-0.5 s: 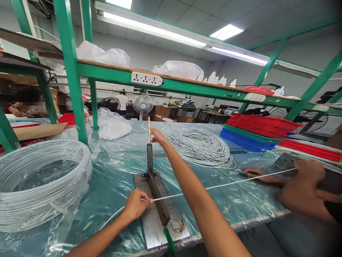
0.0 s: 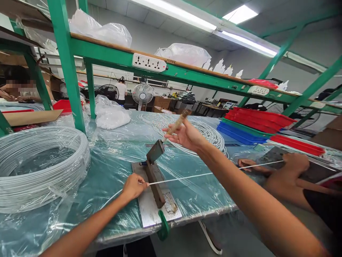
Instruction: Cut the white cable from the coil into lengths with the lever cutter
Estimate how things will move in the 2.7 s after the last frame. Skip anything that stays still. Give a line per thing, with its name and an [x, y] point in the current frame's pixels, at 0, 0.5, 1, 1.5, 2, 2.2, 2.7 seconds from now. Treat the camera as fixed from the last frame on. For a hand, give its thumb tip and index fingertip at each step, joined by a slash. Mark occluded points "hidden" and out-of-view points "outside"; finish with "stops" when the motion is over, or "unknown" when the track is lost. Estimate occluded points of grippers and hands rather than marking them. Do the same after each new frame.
white cable: [145, 185] [145, 185] [146, 184] [151, 183] [152, 182] [149, 181] [135, 202]
cutter lever with wooden handle: [167, 137] [187, 196] [186, 196] [183, 198] [182, 206] [182, 204] [157, 126]
left hand: [148, 184]/[146, 189] [147, 184]/[146, 190] [147, 186]/[148, 189] [153, 182]/[146, 184] [152, 182]/[145, 184] [154, 177]/[144, 182] [149, 189]/[141, 196]
right hand: [180, 116]/[167, 127] [188, 202]/[178, 187] [187, 205]/[176, 187] [183, 209]/[175, 199] [179, 223]/[177, 206] [182, 222]/[179, 202] [165, 107]/[157, 115]

